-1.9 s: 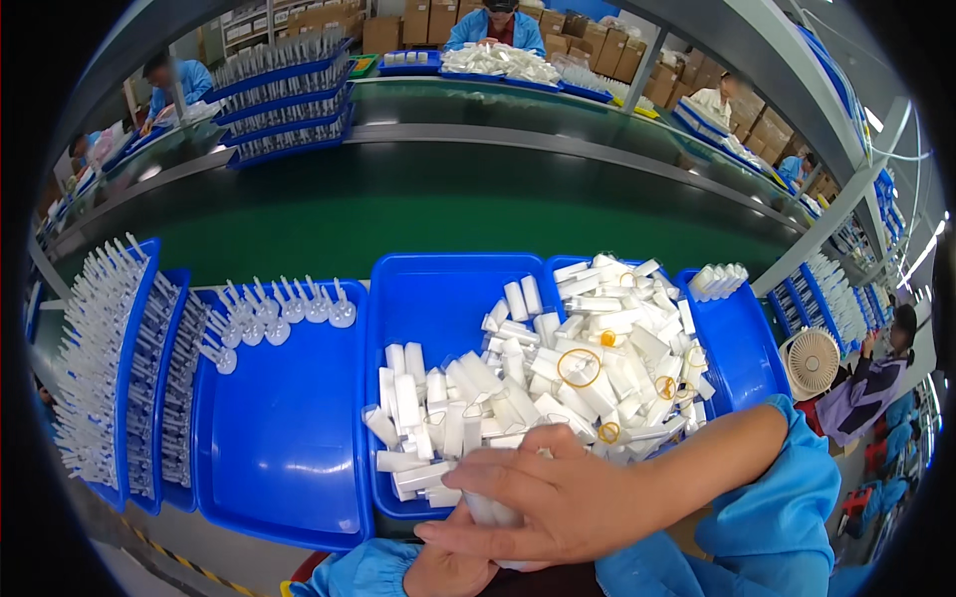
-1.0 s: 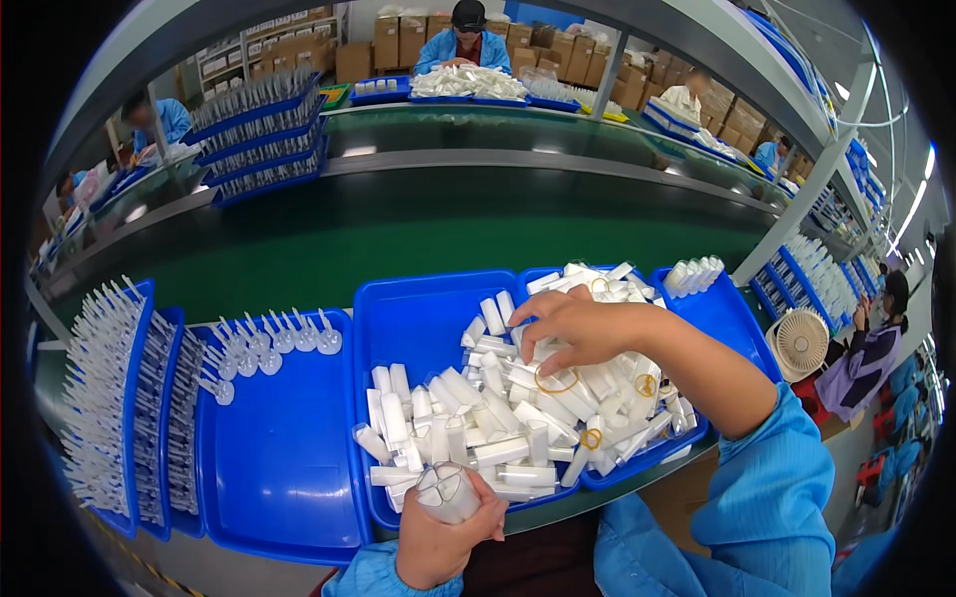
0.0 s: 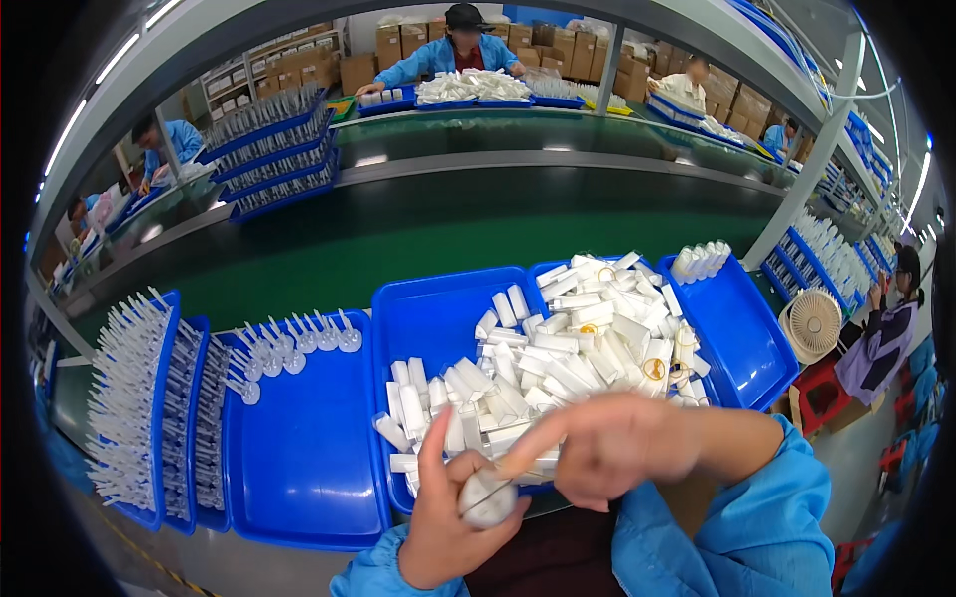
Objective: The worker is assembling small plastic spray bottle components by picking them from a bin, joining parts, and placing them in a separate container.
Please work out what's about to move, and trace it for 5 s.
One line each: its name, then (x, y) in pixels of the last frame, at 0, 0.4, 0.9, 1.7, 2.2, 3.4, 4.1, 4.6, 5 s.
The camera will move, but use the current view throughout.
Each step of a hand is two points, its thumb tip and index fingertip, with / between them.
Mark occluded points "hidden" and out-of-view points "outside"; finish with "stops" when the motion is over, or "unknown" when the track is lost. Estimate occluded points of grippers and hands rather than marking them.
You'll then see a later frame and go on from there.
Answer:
bundle of white plastic pieces: (487, 500) (463, 504) (652, 366) (734, 260) (719, 259) stops
yellow rubber band: (491, 491) (515, 490) (634, 368) hidden hidden hidden hidden hidden hidden
clear pronged plastic base: (249, 393) (249, 393) (249, 393) (245, 370) (426, 502) (421, 473) (465, 477) (449, 482) (426, 486)
white plastic piece in clear sleeve: hidden hidden hidden hidden hidden (425, 316) (478, 404) (457, 438) (425, 442)
left hand: (523, 511)/(459, 423) (516, 497)/(385, 412) (403, 504)/(377, 417) (239, 386)/(238, 374) (432, 515)/(425, 501) (429, 478)/(419, 463) (474, 489)/(481, 479) (452, 491)/(427, 480) (441, 494)/(430, 481)
right hand: (576, 451)/(515, 467) (605, 454)/(541, 409) (658, 394)/(650, 353) (737, 246)/(751, 238) (576, 489)/(536, 465) (429, 325)/(401, 300) (468, 389)/(472, 382) (422, 394)/(417, 390) (421, 340)/(405, 312)

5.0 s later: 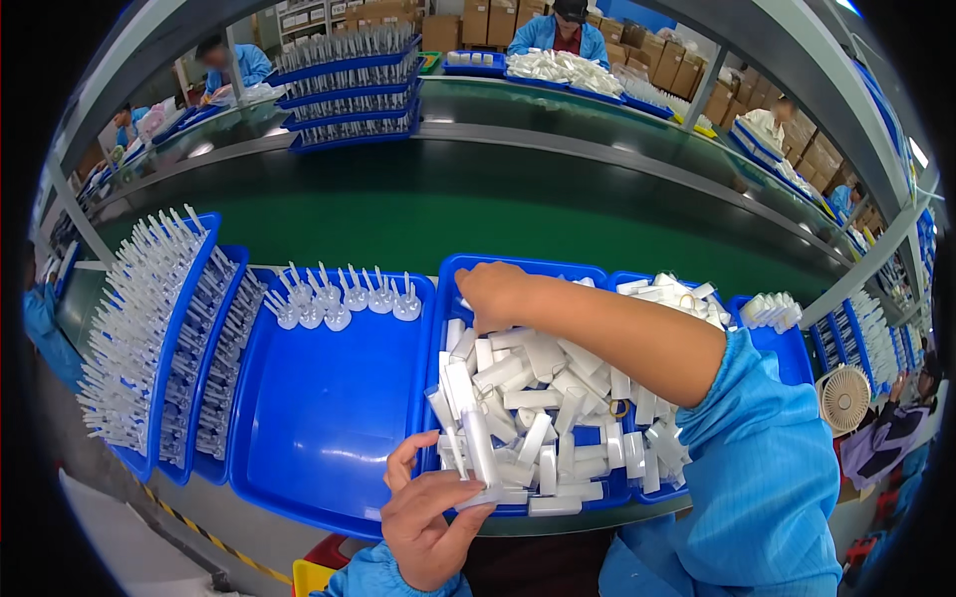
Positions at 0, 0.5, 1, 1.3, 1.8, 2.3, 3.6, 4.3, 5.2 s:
clear pronged plastic base: (476, 497) (497, 494) (501, 488) (518, 506) (458, 483) (498, 498) (486, 496) (528, 501) (566, 541)
white plastic piece in clear sleeve: (480, 446) (521, 453) (525, 453) (548, 477) hidden hidden hidden hidden hidden
white plastic piece in clear sleeve: (468, 303) (506, 378) (518, 401) (529, 458) (468, 439) (516, 458) hidden hidden hidden
white plastic piece in clear sleeve: hidden hidden hidden hidden (490, 355) (497, 346) (504, 455) (553, 462) hidden
white plastic piece in clear sleeve: hidden hidden hidden hidden hidden hidden hidden (545, 385) (613, 461)
left hand: (485, 504)/(477, 490) (493, 496)/(501, 488) (505, 496)/(513, 488) (516, 516)/(518, 512) (461, 491)/(450, 479) (496, 501)/(495, 494) (489, 494)/(478, 486) (532, 509)/(528, 504) (568, 543)/(575, 542)
right hand: (477, 324)/(464, 290) (497, 382)/(465, 336) (516, 396)/(512, 381) (525, 435)/(525, 429) (488, 365)/(449, 338) (476, 335)/(466, 307) (576, 289)/(551, 273) (540, 367)/(513, 347) (598, 468)/(599, 449)

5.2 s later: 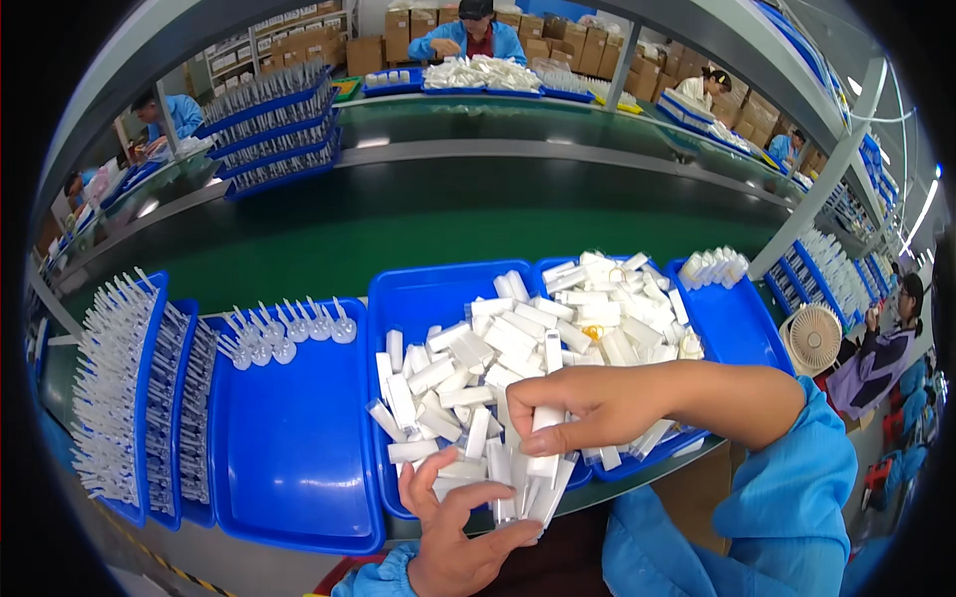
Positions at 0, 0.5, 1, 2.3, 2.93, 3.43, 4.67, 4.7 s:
clear pronged plastic base: (523, 528) (547, 556) (493, 528) (440, 485) (473, 504) (487, 488) (498, 513) (499, 514)
white plastic piece in clear sleeve: (545, 443) (548, 509) hidden hidden hidden hidden hidden hidden
yellow rubber band: hidden (564, 387) hidden (518, 464) (544, 509) (499, 574) hidden hidden
left hand: (526, 531)/(530, 528) (558, 572)/(459, 462) (544, 555)/(522, 514) (490, 471)/(458, 456) (523, 530)/(504, 501) (512, 495)/(436, 399) (536, 514)/(523, 504) (538, 513)/(526, 503)
right hand: (528, 451)/(531, 434) (556, 545)/(553, 524) (584, 413)/(574, 407) (545, 462)/(544, 450) (553, 508)/(551, 498) outside (654, 379)/(656, 371) (651, 382)/(655, 377)

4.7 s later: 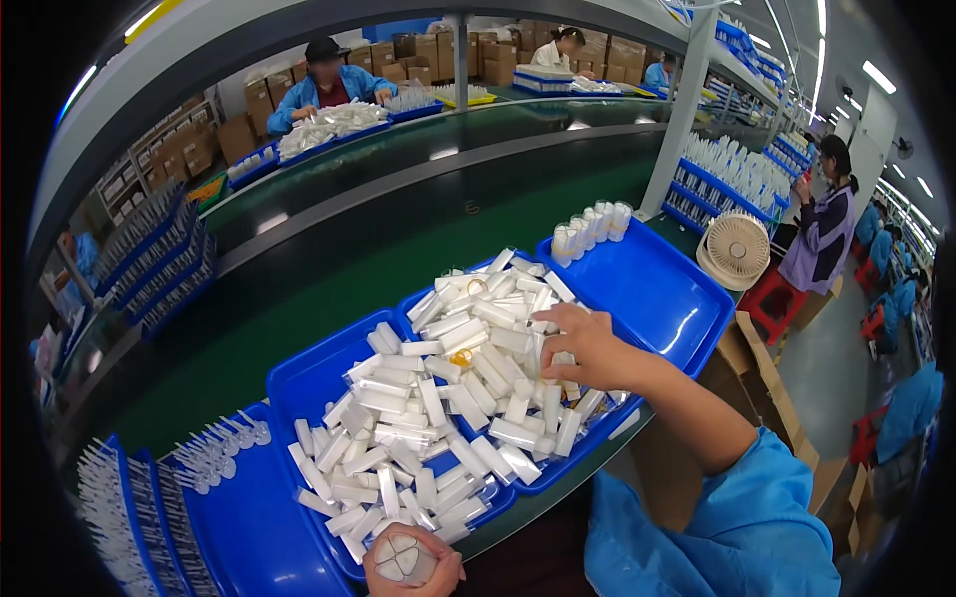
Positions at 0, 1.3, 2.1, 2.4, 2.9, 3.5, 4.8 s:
clear pronged plastic base: (408, 564) (389, 583) (592, 293) (612, 243) (599, 244) (575, 250) (575, 250)
yellow rubber band: (544, 355) (413, 558) (567, 303) (602, 263) hidden hidden hidden
clear pronged plastic base: (226, 467) (226, 467) (226, 467) (226, 467) (219, 468) (241, 529) (390, 542)
white plastic piece in clear sleeve: hidden hidden hidden hidden hidden (373, 365) (387, 482)
left hand: (455, 552)/(436, 547) (432, 550)/(279, 521) outside/(319, 563) (261, 554)/(209, 512) (250, 499)/(244, 482) (255, 531)/(246, 526) (421, 555)/(413, 545)
right hand: (551, 377)/(554, 370) (493, 564)/(441, 544) (584, 309)/(583, 274) (607, 247)/(615, 208) (596, 251)/(599, 205) (384, 369)/(373, 361) (370, 469)/(383, 463)

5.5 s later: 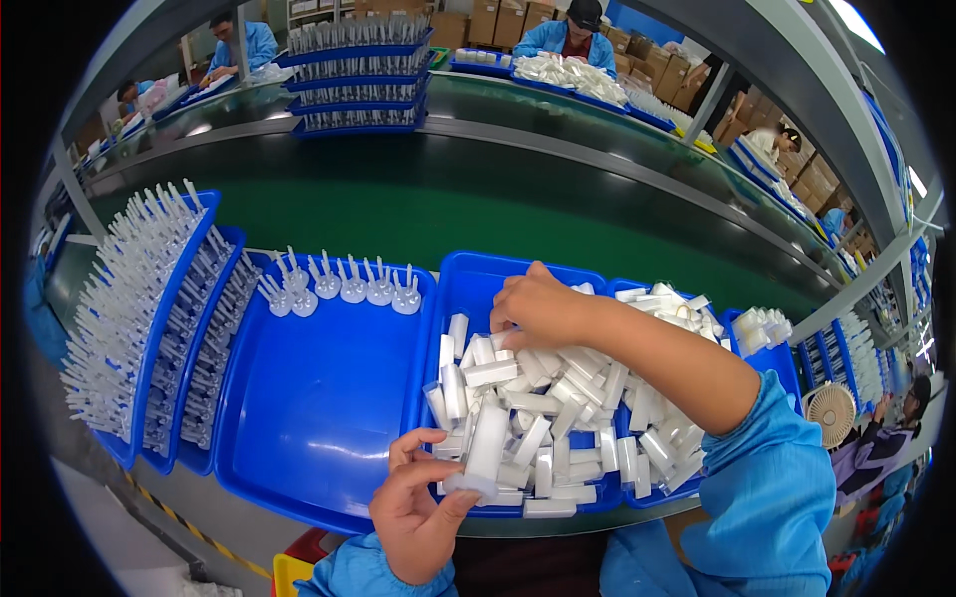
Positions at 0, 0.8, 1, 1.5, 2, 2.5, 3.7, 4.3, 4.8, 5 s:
clear pronged plastic base: (471, 485) (507, 512) (516, 526) (516, 534) (508, 533) (498, 539) (500, 517) (513, 516) (472, 500) (471, 498)
white plastic piece in clear sleeve: (487, 442) (553, 485) (558, 505) (559, 517) (551, 524) hidden hidden hidden hidden hidden
white plastic piece in clear sleeve: (502, 343) (567, 412) (581, 442) (564, 469) (558, 487) (528, 511) (533, 475) hidden hidden hidden
white plastic piece in clear sleeve: hidden hidden hidden hidden hidden hidden (550, 422) (553, 447) (488, 466) (484, 452)
left hand: (480, 494)/(455, 469) (510, 512)/(516, 498) (518, 526)/(528, 514) (519, 543)/(525, 541) (517, 542)/(509, 514) (503, 547)/(498, 520) (504, 521)/(505, 518) (507, 527)/(513, 527) (475, 506)/(455, 475) (476, 498)/(459, 485)
right hand: (513, 348)/(507, 334) (567, 451)/(552, 436) (580, 469)/(557, 453) (589, 485)/(588, 483) (579, 506)/(582, 504) (546, 532)/(521, 521) (555, 437)/(537, 421) (552, 447)/(540, 445) (484, 430)/(477, 408) (470, 363)/(473, 318)

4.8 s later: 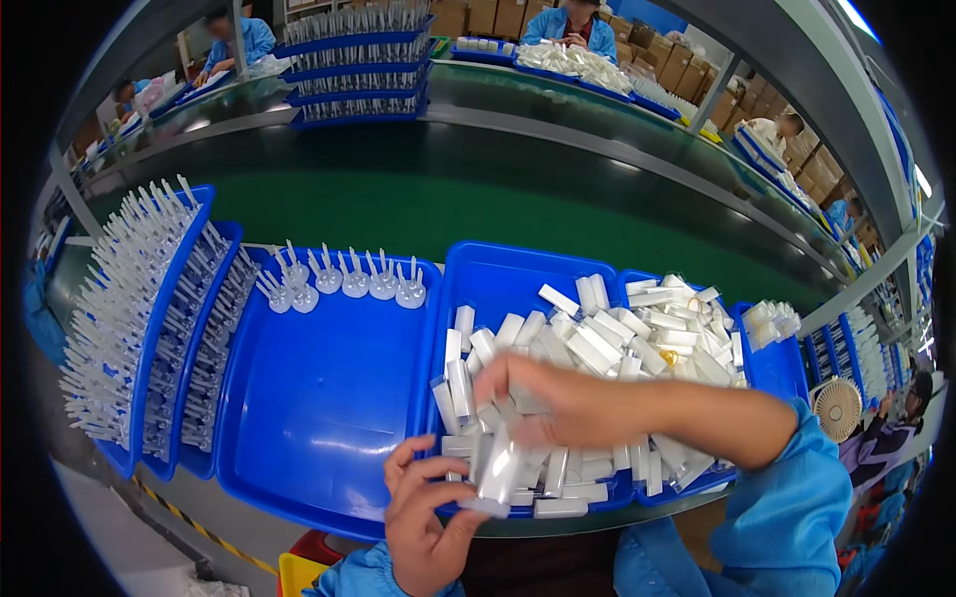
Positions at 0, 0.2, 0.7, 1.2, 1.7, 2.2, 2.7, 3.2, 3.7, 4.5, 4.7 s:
clear pronged plastic base: (485, 506) (481, 499) (516, 500) (546, 510) (571, 518) (594, 537) (603, 551) (618, 551) (597, 506) (558, 519) (594, 529)
white plastic piece in clear sleeve: (500, 467) (496, 453) (536, 456) (576, 467) (604, 479) hidden hidden hidden hidden hidden hidden
white plastic piece in clear sleeve: hidden (485, 344) (520, 336) (578, 395) (620, 419) (642, 473) hidden hidden hidden hidden hidden
yellow rubber band: hidden hidden hidden hidden hidden hidden hidden hidden (705, 431) (621, 538) (618, 527)
left hand: (486, 508)/(466, 478) (487, 501)/(470, 488) (515, 505)/(511, 488) (547, 517)/(558, 503) (565, 527)/(584, 514) (583, 541)/(604, 524) outside/(629, 493) (638, 588)/(638, 561) (639, 523)/(626, 505) (609, 544)/(527, 415) (583, 522)/(574, 456)
right hand: (497, 431)/(489, 406) (480, 357)/(482, 309) (522, 335)/(506, 310) (568, 364)/(542, 355) (616, 387)/(597, 395) (644, 459)/(638, 452) (611, 595)/(605, 581) (720, 419)/(720, 411) (714, 424)/(721, 419) (700, 537)/(676, 531) (621, 551)/(601, 499)

